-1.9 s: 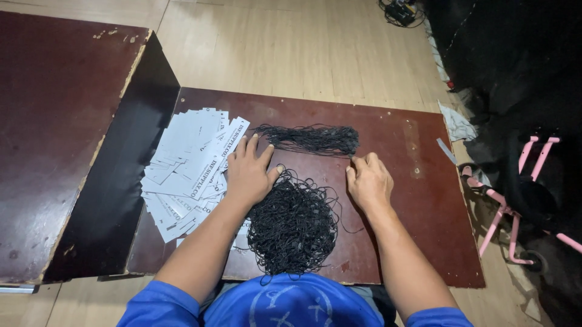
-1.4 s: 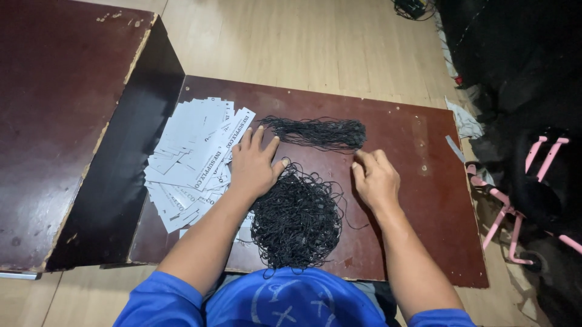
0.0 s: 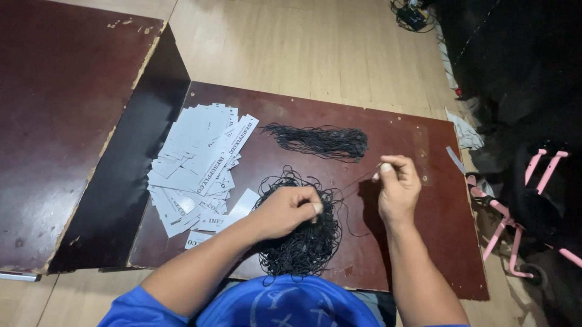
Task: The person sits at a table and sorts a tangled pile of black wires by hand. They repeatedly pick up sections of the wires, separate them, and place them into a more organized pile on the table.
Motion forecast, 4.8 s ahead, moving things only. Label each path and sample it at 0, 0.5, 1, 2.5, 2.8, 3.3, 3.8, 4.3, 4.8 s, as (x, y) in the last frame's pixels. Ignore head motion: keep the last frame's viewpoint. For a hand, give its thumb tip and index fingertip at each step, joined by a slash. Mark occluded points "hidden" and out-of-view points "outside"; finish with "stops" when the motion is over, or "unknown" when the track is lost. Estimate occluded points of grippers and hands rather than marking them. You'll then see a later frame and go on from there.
single black wire: (351, 186) (359, 188) (321, 166) (321, 156) (320, 156) hidden hidden hidden hidden
left hand: (321, 207)/(320, 214) (351, 207)/(356, 203) (286, 161)/(277, 161) (284, 165)/(280, 148) (285, 165)/(281, 145) (284, 166)/(279, 144) (285, 165)/(279, 144) (277, 155)/(275, 143) (278, 155)/(276, 145)
right hand: (384, 165)/(383, 160) (375, 170)/(374, 167) (359, 174)/(358, 169) (358, 180)/(358, 166) (358, 178)/(359, 162) (353, 176)/(351, 165) (354, 174)/(353, 164) (320, 195)/(316, 193) (323, 210)/(325, 209)

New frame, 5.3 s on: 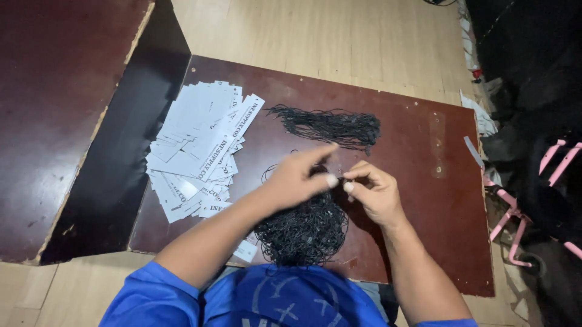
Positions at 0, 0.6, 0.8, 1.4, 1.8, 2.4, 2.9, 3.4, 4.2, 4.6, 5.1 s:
single black wire: (342, 180) (340, 151) (350, 167) (349, 170) (349, 170) (343, 162) (323, 155) (324, 151) stops
white printed paper tag: (247, 245) (247, 245) (247, 245) (234, 188) (234, 178) (235, 167) stops
left hand: (331, 180)/(336, 150) (299, 125)/(306, 122) (271, 114)/(281, 104) (239, 187)/(239, 162) (256, 185)/(252, 160) (314, 159)/(318, 158) (285, 146)/(277, 146) (281, 144)/(275, 143) (283, 143)/(286, 142) (282, 147)/(289, 135) (289, 143)/(294, 137)
right hand: (345, 186)/(345, 178) (376, 160)/(377, 153) (369, 161)/(371, 153) (370, 160)/(371, 153) (371, 161)/(371, 154) (374, 160)/(372, 155) (365, 163)/(363, 157) (370, 163)/(368, 156) (371, 166)/(368, 160) (362, 166)/(358, 159) (330, 193)/(331, 194)

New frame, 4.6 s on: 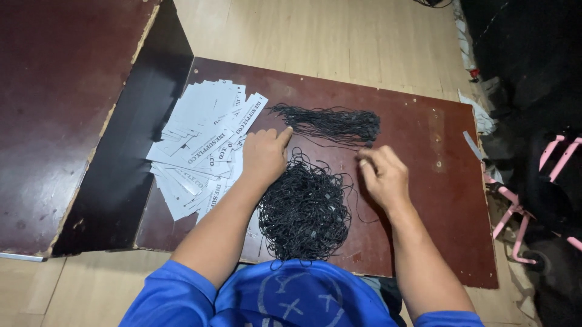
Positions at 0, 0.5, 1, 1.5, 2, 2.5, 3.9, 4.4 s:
tangled pile of black wires: (304, 212) (304, 212) (306, 216) (308, 213) (318, 217) stops
left hand: (283, 146)/(289, 133) (290, 141)/(294, 134) (333, 185)/(338, 163) (321, 238)/(324, 184) (336, 178)/(328, 151) (335, 185)/(337, 185) (323, 182)/(334, 177) (313, 174)/(323, 167)
right hand: (362, 162)/(357, 155) (331, 188)/(332, 189) (345, 176)/(341, 179) (356, 166)/(351, 161) (350, 175)/(346, 168) (357, 173)/(356, 167) (351, 182)/(354, 176) (360, 184)/(352, 178)

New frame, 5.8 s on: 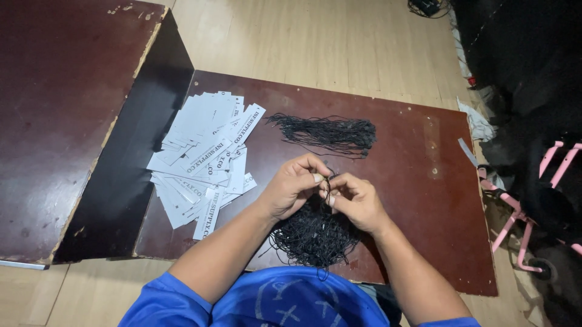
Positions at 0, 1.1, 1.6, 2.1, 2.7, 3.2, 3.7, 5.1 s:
single black wire: (328, 186) (347, 177) (337, 160) (324, 180) (336, 156) (325, 161) (324, 157) (325, 153)
left hand: (322, 177)/(327, 170) (347, 195)/(346, 160) (304, 167)/(308, 171) (316, 177)/(315, 163) (295, 151)/(296, 153) (283, 158)/(279, 158) (281, 154)/(277, 153) (308, 170)/(308, 159)
right hand: (325, 198)/(325, 190) (353, 178)/(350, 176) (371, 161)/(369, 157) (330, 185)/(329, 185) (378, 160)/(377, 157) (368, 168)/(367, 163) (374, 165)/(370, 160) (354, 174)/(345, 164)

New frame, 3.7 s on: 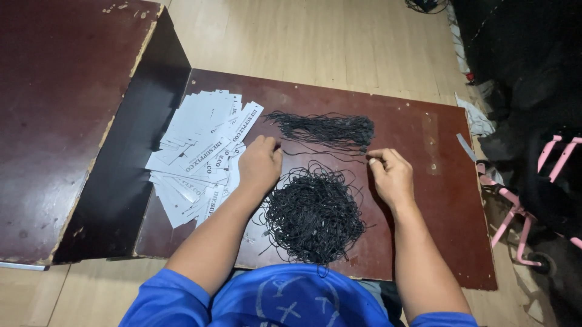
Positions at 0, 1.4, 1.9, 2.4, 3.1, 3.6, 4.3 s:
left hand: (279, 151)/(275, 150) (307, 167)/(306, 156) (301, 164)/(303, 150) (296, 162)/(302, 155) (277, 178)/(272, 172) (275, 179)/(271, 172) (327, 182)/(323, 179)
right hand: (373, 162)/(368, 156) (353, 171)/(344, 161) (359, 165)/(351, 156) (346, 171)/(341, 164) (348, 171)/(343, 167) (352, 169)/(345, 165) (322, 191)/(321, 175)

